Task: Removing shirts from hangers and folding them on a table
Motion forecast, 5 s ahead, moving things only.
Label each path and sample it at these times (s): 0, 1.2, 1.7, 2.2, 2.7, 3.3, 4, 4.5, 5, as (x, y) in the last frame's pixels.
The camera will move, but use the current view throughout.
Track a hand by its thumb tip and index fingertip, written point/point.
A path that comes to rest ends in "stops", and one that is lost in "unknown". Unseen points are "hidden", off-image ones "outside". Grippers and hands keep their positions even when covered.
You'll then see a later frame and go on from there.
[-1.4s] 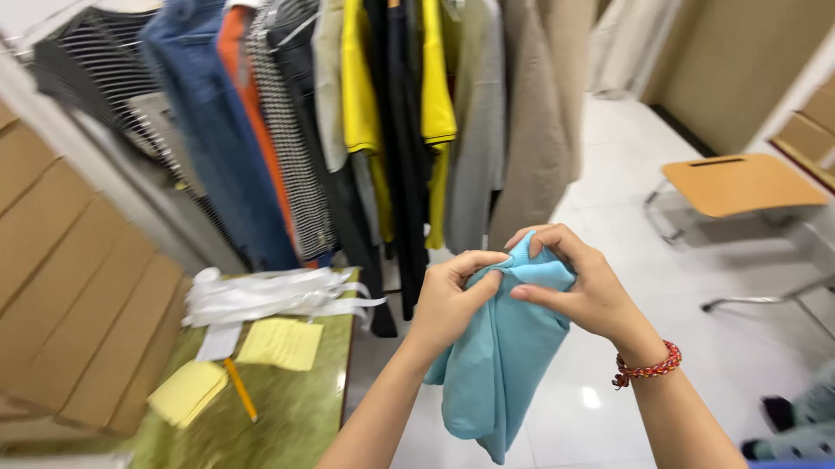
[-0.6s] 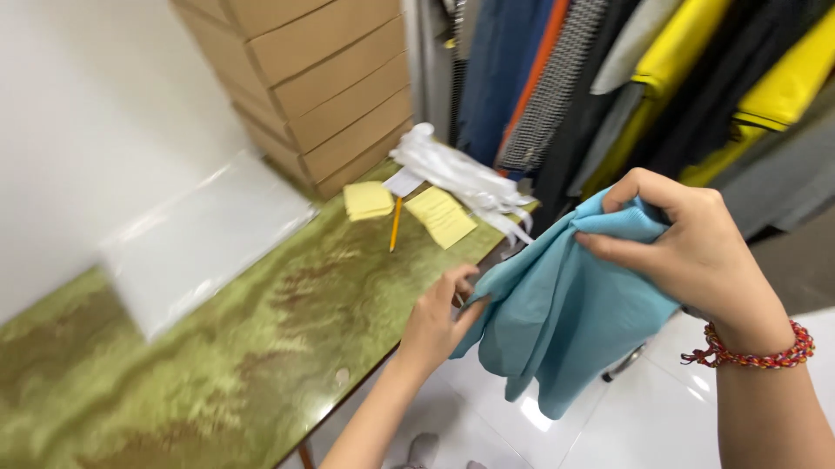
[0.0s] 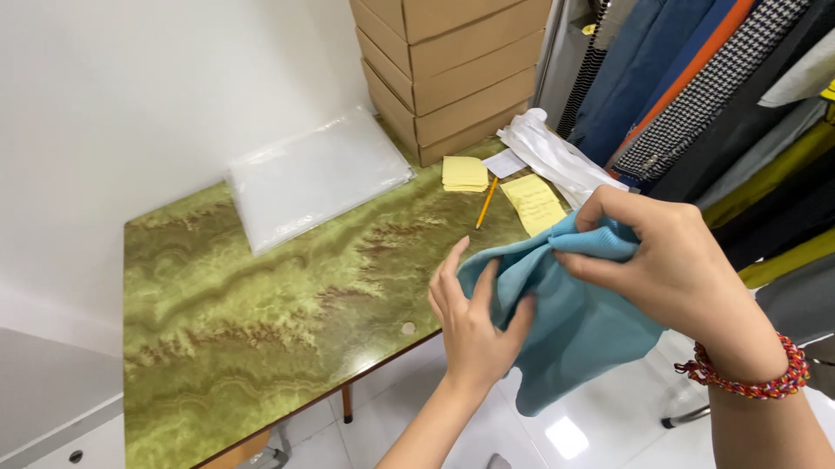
light blue polo shirt: (574, 313) (516, 353) (535, 357) (462, 330) (332, 323) (171, 458) (220, 330) (280, 225) (315, 208)
left hand: (527, 294)/(500, 263) (439, 345)/(448, 340) (419, 339)/(430, 340) (303, 337)/(310, 334) (180, 399)/(176, 398) outside (62, 359)/(46, 371) (156, 228)/(156, 232) (234, 221)/(232, 221)
right hand: (565, 259)/(585, 250) (513, 311)/(545, 287) (547, 299)/(585, 276) (489, 260)/(509, 238) (367, 238)/(377, 219) (187, 341)/(194, 321) (214, 221)/(215, 199) (275, 119)/(278, 106) (319, 159)/(322, 155)

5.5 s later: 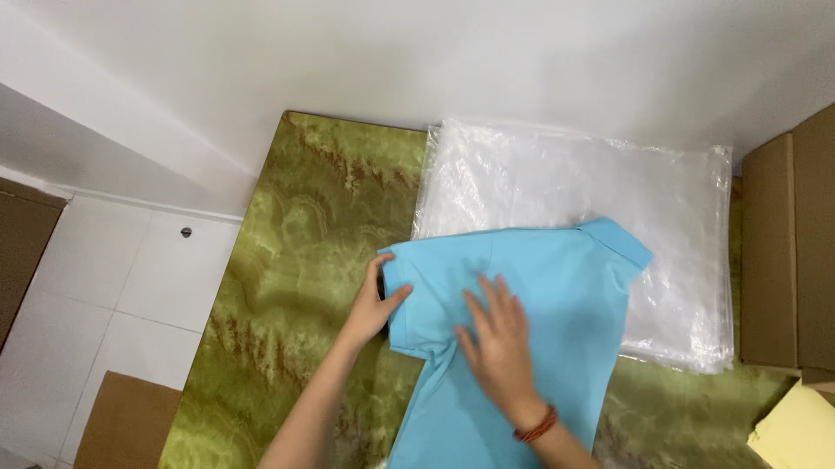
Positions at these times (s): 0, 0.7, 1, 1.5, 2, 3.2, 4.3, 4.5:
light blue polo shirt: (541, 345) (538, 376) (521, 386) (525, 396) (535, 350) (510, 403) stops
left hand: (409, 287)/(393, 258) (439, 356)/(474, 315) (500, 436)/(530, 407) (478, 368)/(489, 358) (515, 256)/(510, 241) (508, 294)/(502, 282) (514, 305)/(526, 298) (513, 299)/(524, 285)
right hand: (457, 329)/(464, 293) (506, 365)/(488, 331) (541, 398)/(548, 435) (606, 363)/(619, 346) (617, 260)/(627, 254) (603, 330)/(609, 341) (557, 362)/(576, 309) (569, 361)/(589, 311)

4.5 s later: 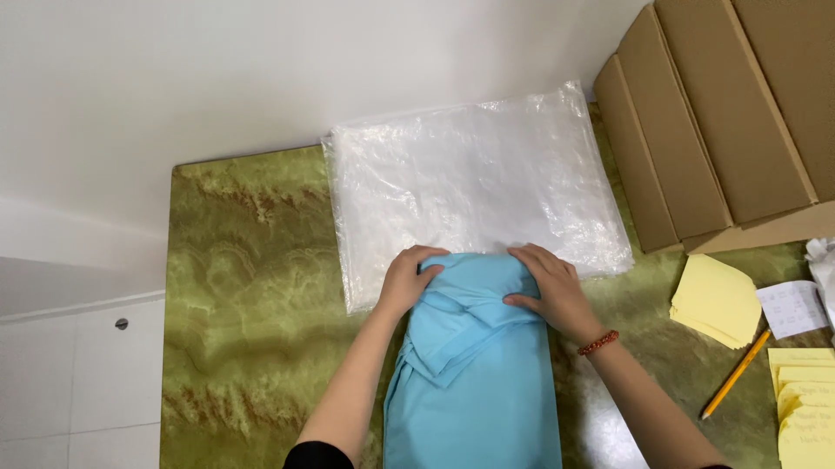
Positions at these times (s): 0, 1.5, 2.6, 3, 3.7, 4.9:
light blue polo shirt: (472, 358) (475, 427) (473, 457) outside outside outside
left hand: (442, 266)/(448, 251) (432, 346)/(451, 300) (425, 392)/(431, 347) (410, 461)/(429, 435) (436, 468)/(441, 411) outside
right hand: (506, 302)/(508, 253) (522, 362)/(520, 299) (516, 397)/(506, 344) (539, 428)/(512, 398) outside/(508, 399) outside

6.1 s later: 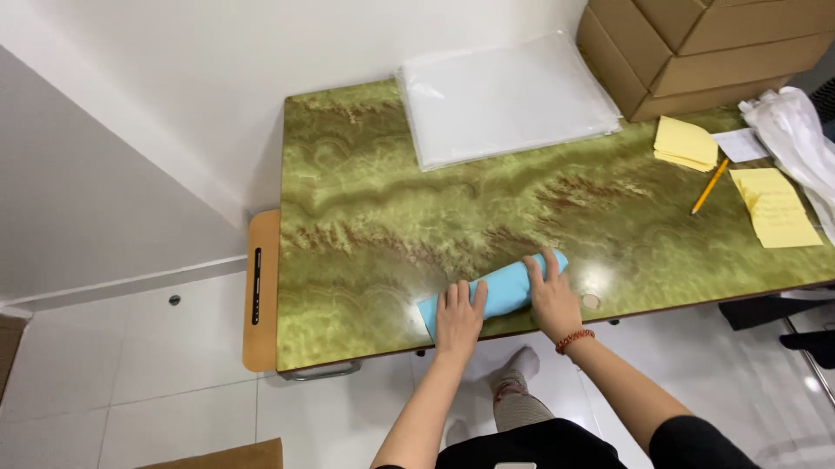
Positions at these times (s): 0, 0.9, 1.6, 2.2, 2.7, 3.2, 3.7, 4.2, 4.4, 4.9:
light blue polo shirt: (496, 290) (416, 253) (317, 243) (305, 261) (292, 259) (301, 234) hidden hidden hidden hidden
left hand: (468, 301)/(478, 286) (425, 273)/(399, 242) (339, 272)/(302, 256) (333, 285)/(313, 274) (323, 269)/(286, 254) (340, 261)/(302, 226) (457, 230)/(462, 205) outside outside unknown
right hand: (542, 299)/(529, 259) (447, 230)/(422, 215) (335, 251)/(318, 220) (278, 232)/(289, 199) (266, 233)/(269, 210) (325, 210)/(348, 186) (551, 212)/(572, 205) outside outside outside

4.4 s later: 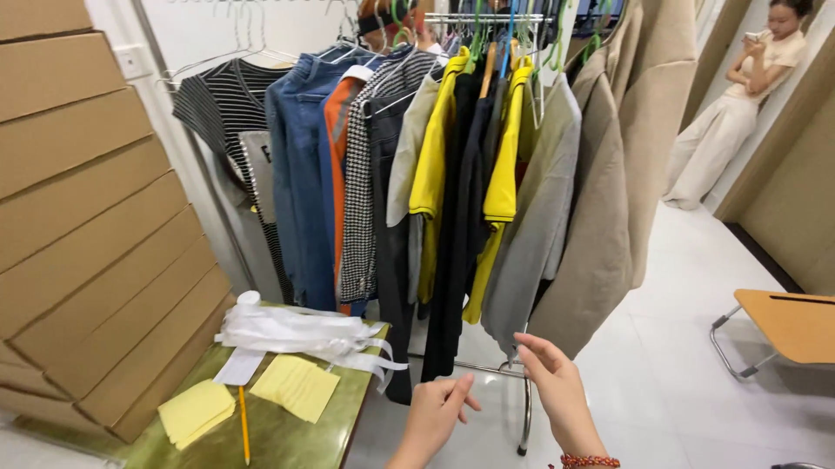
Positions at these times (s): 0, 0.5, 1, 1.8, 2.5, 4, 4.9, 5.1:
yellow polo shirt with black trim: (502, 193) (502, 193) (528, 196) (505, 198) (498, 204) (497, 214) stops
pale green plastic hanger: hidden hidden (537, 30) (537, 30) (537, 30) (537, 30) (531, 57) (530, 59)
left hand: (470, 374)/(477, 412) (518, 173)/(513, 155) (527, 110)/(533, 106) (530, 111)/(523, 113) (526, 129)/(508, 126) (517, 148)/(520, 125) (513, 131)/(518, 127) (512, 129)/(516, 124)
right hand: (523, 350)/(514, 337) (564, 221)/(549, 222) (535, 135)/(546, 120) (527, 129)/(530, 128) (522, 140)/(524, 139) (523, 154)/(527, 142) (518, 150)/(516, 141) (520, 145)/(515, 143)

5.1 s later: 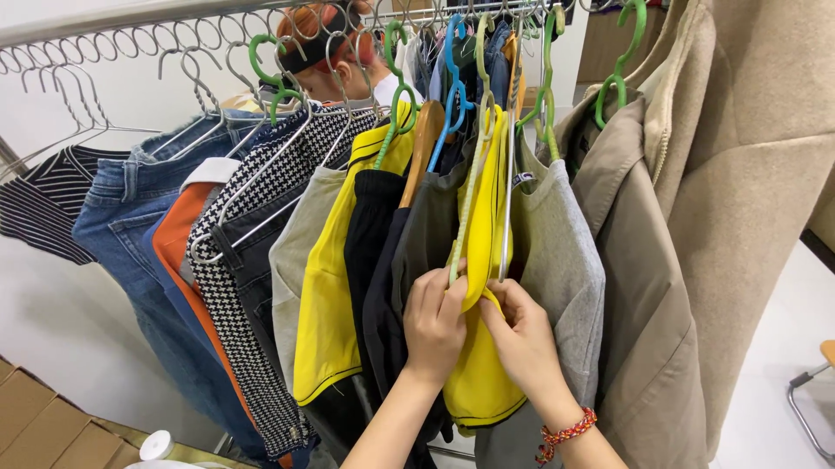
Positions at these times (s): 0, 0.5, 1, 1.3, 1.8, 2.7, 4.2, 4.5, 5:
yellow polo shirt with black trim: (480, 336) (486, 335) (488, 336) (488, 333) (504, 340) (596, 410) outside outside hidden
pale green plastic hanger: (476, 169) (478, 165) (479, 165) (459, 166) (514, 351) (514, 351) (514, 351) (514, 351) hidden
left hand: (460, 285)/(466, 279) (470, 280)/(471, 285) (465, 282)/(480, 279) (470, 286)/(464, 265) (476, 275)/(499, 275) (626, 339)/(640, 349) outside outside outside
right hand: (482, 299)/(475, 294) (486, 296)/(479, 283) (487, 294)/(475, 285) (495, 286)/(486, 283) (540, 283)/(526, 278) (657, 405)/(667, 368) unknown

